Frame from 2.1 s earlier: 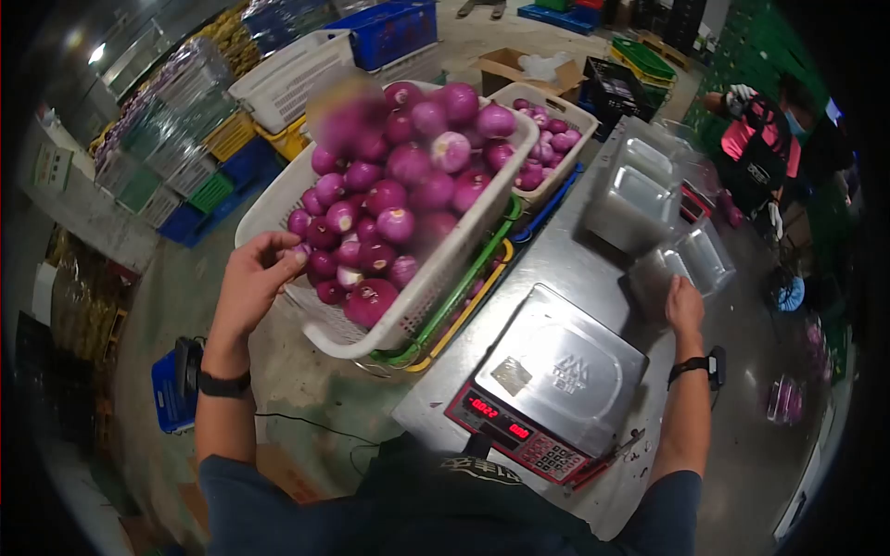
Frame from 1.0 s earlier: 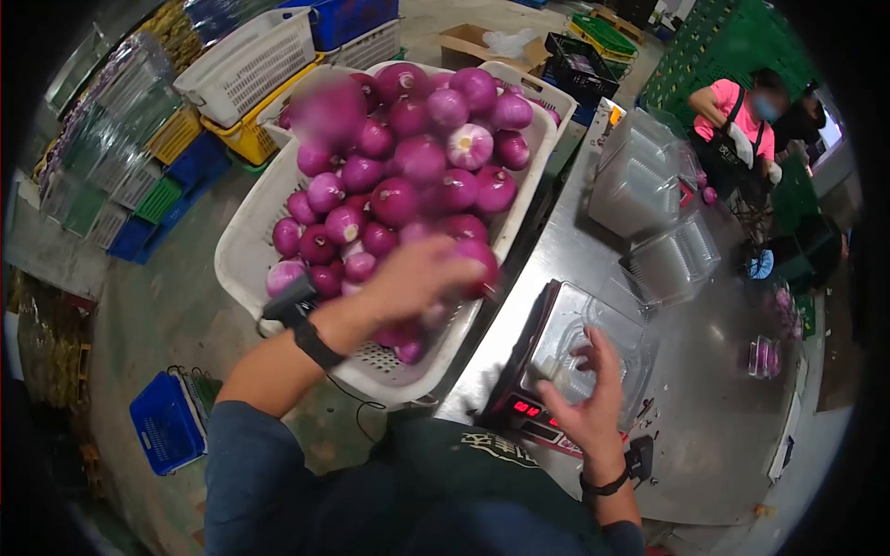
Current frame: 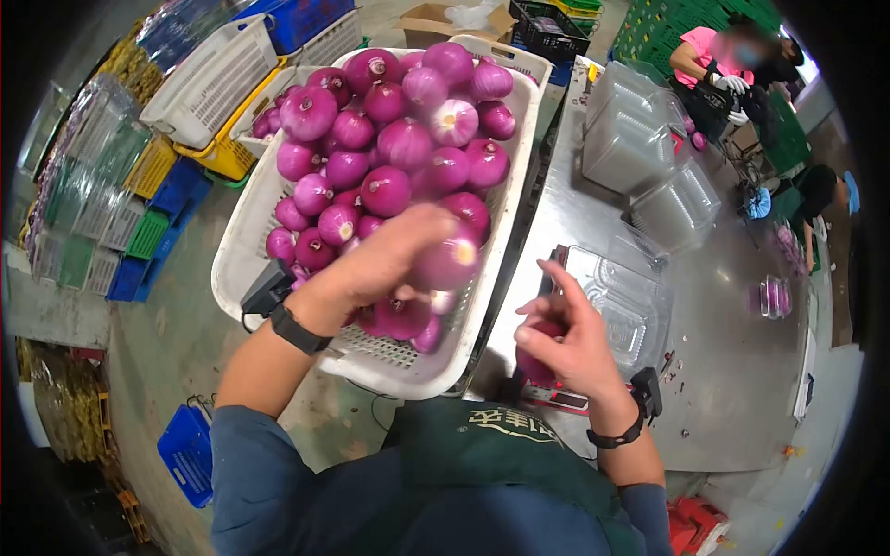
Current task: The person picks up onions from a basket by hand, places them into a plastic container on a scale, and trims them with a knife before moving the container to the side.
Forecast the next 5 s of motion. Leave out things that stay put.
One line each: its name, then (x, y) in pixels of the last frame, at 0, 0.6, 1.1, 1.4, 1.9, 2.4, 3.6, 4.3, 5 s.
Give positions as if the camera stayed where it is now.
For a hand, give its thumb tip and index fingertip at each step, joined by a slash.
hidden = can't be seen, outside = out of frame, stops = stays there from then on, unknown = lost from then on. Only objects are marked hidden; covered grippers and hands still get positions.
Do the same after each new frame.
clear plastic clamshell container: (616, 303) (616, 303) (616, 303) (616, 303) (616, 303) (616, 303) (616, 303) (616, 316) (625, 336)
dark red onion: (540, 350) (627, 339) (629, 337) (627, 343) stops
red onion: (445, 260) (634, 293) (598, 325) (607, 313) (607, 313) (607, 313) (607, 313) (607, 313) (617, 314)
pale purple onion: hidden hidden (374, 260) (466, 303) (611, 390) (689, 397) (607, 335) (602, 341) (599, 337)
left hand: (449, 223)/(457, 229) (371, 274)/(358, 248) (381, 279)/(370, 242) (480, 347)/(488, 285) (590, 417)/(617, 368) (585, 341)/(580, 319) (617, 343)/(632, 313) (568, 348)/(557, 326) (584, 356)/(578, 351)
right hand: (519, 335)/(536, 271) (616, 315)/(648, 264) (624, 346)/(639, 312) (650, 343)/(656, 327) (622, 429)/(634, 367) (703, 406)/(697, 379) (643, 346)/(658, 327) (665, 307)/(669, 297) (645, 378)/(649, 354)

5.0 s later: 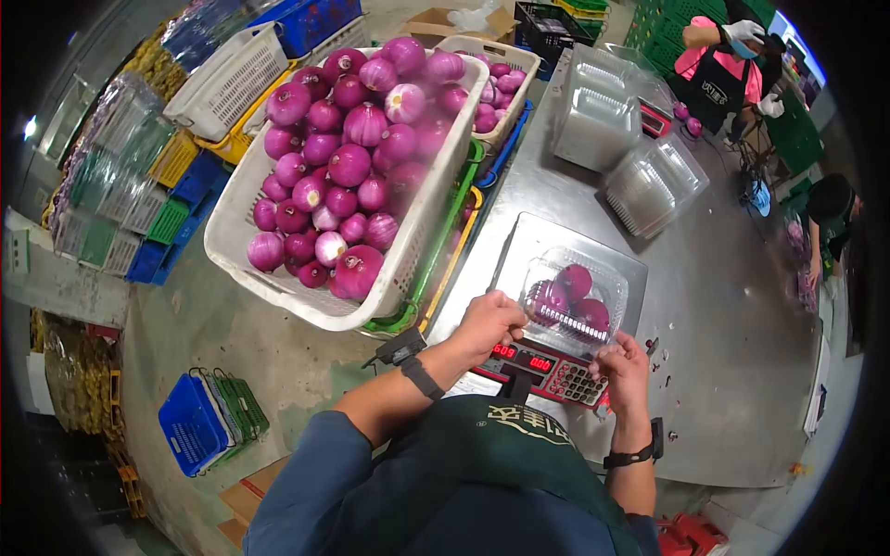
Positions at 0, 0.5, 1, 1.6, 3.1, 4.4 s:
clear plastic clamshell container: (570, 299) (618, 333) (742, 326) (784, 305) stops
clear plastic clamshell container: hidden hidden hidden (659, 176) (578, 281) (601, 295)
red-handled knife: (605, 400) (605, 400) (605, 400) (605, 400) (605, 400) (645, 402)
dark red onion: (590, 318) (638, 354) (755, 331) hidden hidden hidden
red onion: (573, 282) (636, 321) (758, 310) hidden hidden hidden
pale purple onion: (547, 302) (619, 331) (749, 324) hidden hidden hidden
large red onion: (360, 271) hidden hidden (357, 266) (320, 212) (579, 347)
left hand: (524, 317)/(518, 313) (601, 335)/(597, 331) (468, 221)/(462, 213) (341, 265)/(335, 242) (276, 184)/(325, 171) (573, 314)/(606, 321)
right hand: (604, 353)/(611, 328) (657, 356)/(658, 340) (756, 323)/(744, 322) (619, 204)/(626, 214) (577, 347)/(584, 337) (631, 423)/(641, 410)

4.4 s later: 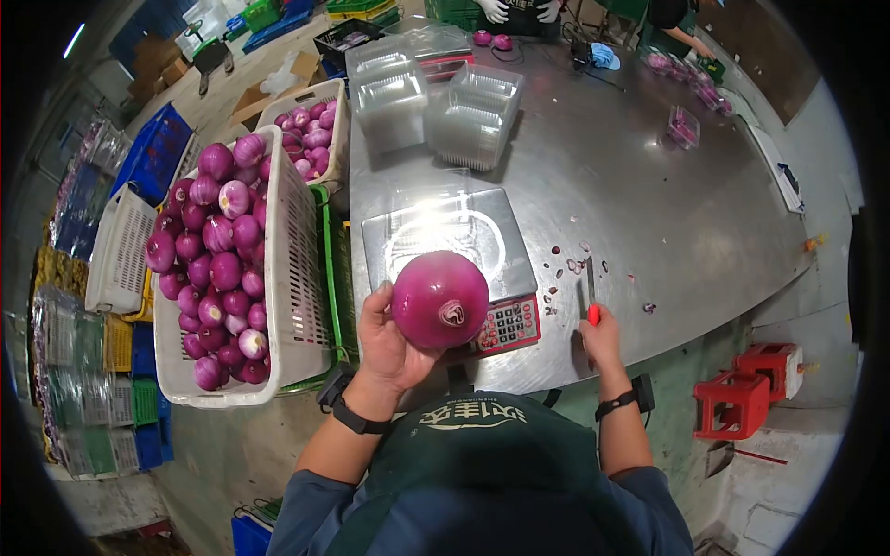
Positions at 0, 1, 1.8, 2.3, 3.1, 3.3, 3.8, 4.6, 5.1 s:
clear plastic clamshell container: (438, 243) (438, 243) (385, 262) (458, 261) (662, 105) (512, 56) (512, 56) (512, 56) hidden
clear plastic clamshell container: hidden hidden hidden hidden hidden hidden (478, 104) (438, 244) (441, 253)
large red onion: (439, 299) (436, 275) (436, 275) (454, 268) (641, 161) (661, 113) hidden hidden hidden
striped purple onion: hidden hidden hidden hidden hidden hidden hidden (198, 345) (317, 262)
left hand: (379, 280)/(437, 264) (418, 281)/(386, 241) (378, 319)/(381, 308) (404, 306)/(398, 296) (424, 274)/(417, 267) (325, 291)/(317, 286) (162, 384)/(158, 385) (194, 347)/(192, 331) (201, 308)/(201, 290)
right hand: (588, 325)/(590, 308) (568, 263)/(576, 245) (474, 239)/(466, 192) (502, 301)/(505, 280) (649, 175)/(646, 189) (599, 141)/(605, 141) (455, 123)/(468, 127) (396, 282)/(399, 266) (279, 300)/(289, 235)

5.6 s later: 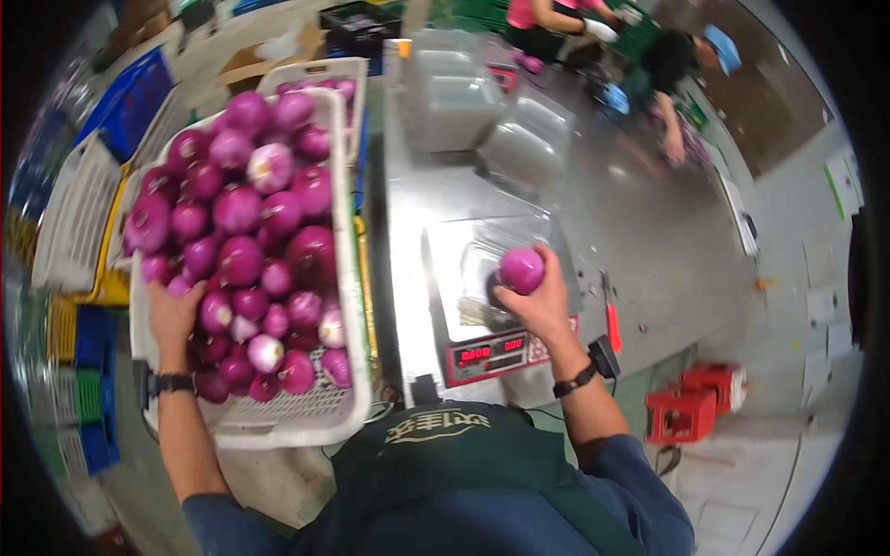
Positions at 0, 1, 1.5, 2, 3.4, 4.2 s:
clear plastic clamshell container: (501, 271) (501, 271) (501, 271) (501, 271) (549, 285) (618, 281)
striped purple onion: (521, 270) (551, 272) (546, 280) (549, 281) (549, 281) (630, 279)
pale purple onion: (179, 286) (497, 294) (528, 294) (532, 287) (532, 287) (621, 267)
left hand: (200, 283)/(160, 277) (516, 310)/(483, 264) (529, 305)/(525, 266) (483, 302)/(465, 278) (478, 288)/(465, 283) (610, 287)/(575, 267)
right hand: (502, 289)/(537, 247) (572, 290)/(562, 254) (558, 294)/(569, 261) (591, 260)/(593, 252) (597, 300)/(592, 289) (641, 275)/(624, 277)

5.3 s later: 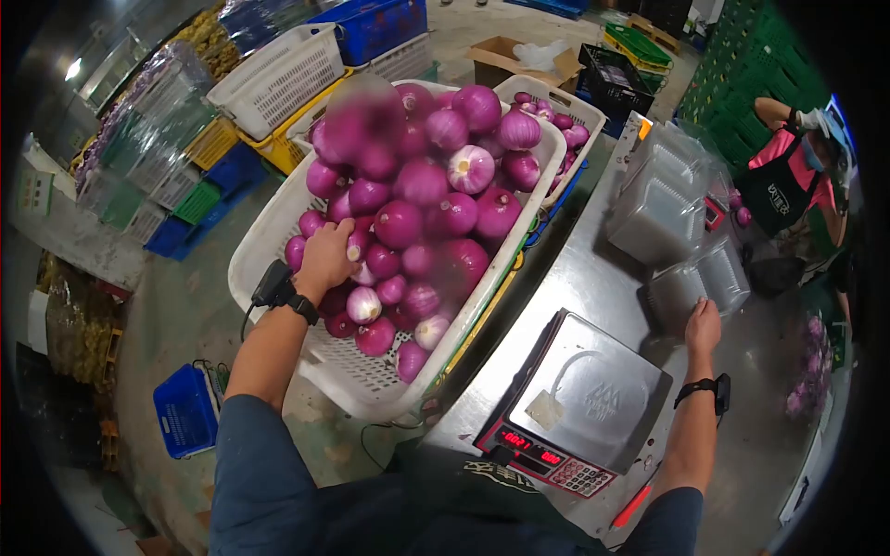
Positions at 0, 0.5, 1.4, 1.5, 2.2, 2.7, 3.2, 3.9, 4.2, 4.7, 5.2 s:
clear plastic clamshell container: (708, 279) (606, 387) (599, 399) stops
red onion: (353, 245) (358, 232) (605, 412) (607, 416) (625, 422) (612, 427) (595, 438) stops
purple onion: hidden hidden hidden (451, 214) (465, 261) (588, 427) (566, 418) stops
red onion: hidden hidden hidden hidden hidden hidden hidden (368, 262) (431, 319) (651, 452) (604, 417)
left hand: (356, 267)/(351, 225) (363, 258)/(366, 207) (408, 228)/(413, 201) (427, 226)/(447, 197) (463, 303)/(471, 231) (575, 449)/(594, 414) (477, 331)/(470, 291) (388, 262)/(375, 238) (411, 305)/(452, 315) (572, 422)/(570, 387) (575, 440)/(581, 416)
right hand: (703, 298)/(702, 308) (617, 429)/(617, 430) (578, 413)/(623, 390) (582, 416)/(627, 395) (599, 432)/(644, 404) (599, 450)/(621, 419) (623, 436)/(638, 424) (641, 461)/(646, 456) (577, 455)/(608, 428) (636, 465)/(668, 432) (598, 437)/(621, 410)

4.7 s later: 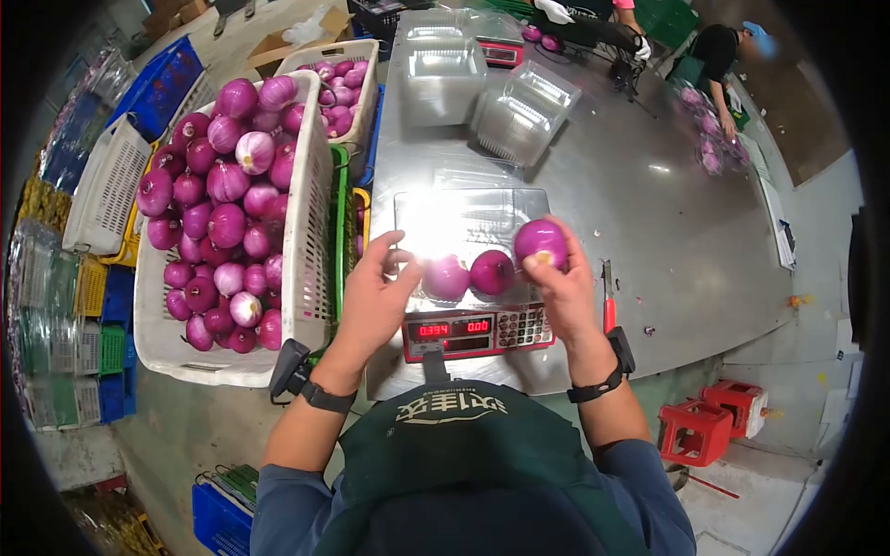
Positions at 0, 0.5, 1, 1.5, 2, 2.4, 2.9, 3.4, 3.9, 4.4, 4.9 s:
clear plastic clamshell container: (470, 247) (470, 247) (471, 252) (475, 268) (492, 276) (566, 272) (652, 211) (689, 165) stops
clear plastic clamshell container: hidden hidden hidden hidden hidden hidden hidden (539, 95) (529, 102) (465, 231) (433, 243)
red onion: (492, 272) (492, 272) (492, 272) (492, 272) (505, 297) (578, 285) (658, 227) hidden hidden hidden hidden
purple onion: (445, 278) (448, 278) (444, 283) (444, 283) (467, 288) (543, 284) (646, 205) hidden hidden hidden hidden
red onion: (541, 246) (471, 247) (469, 249) (469, 249) (485, 252) (558, 255) (659, 203) hidden hidden hidden hidden
left hand: (419, 260)/(406, 237) (463, 286)/(448, 261) (429, 297)/(398, 270) (411, 306)/(413, 299) (441, 307)/(435, 301) (521, 305)/(516, 296) (309, 287)/(299, 284) (245, 316)/(243, 330) (249, 319)/(246, 331) (178, 248)/(171, 243) (230, 139)/(204, 123)
right hand: (526, 262)/(543, 217) (475, 266)/(475, 228) (525, 215)/(537, 202) (535, 308)/(529, 240) (540, 316)/(543, 292) (593, 291)/(588, 273) (669, 221)/(655, 226) (529, 110)/(526, 106) (525, 111)/(529, 118) (491, 253)/(494, 253) (444, 308)/(451, 291)

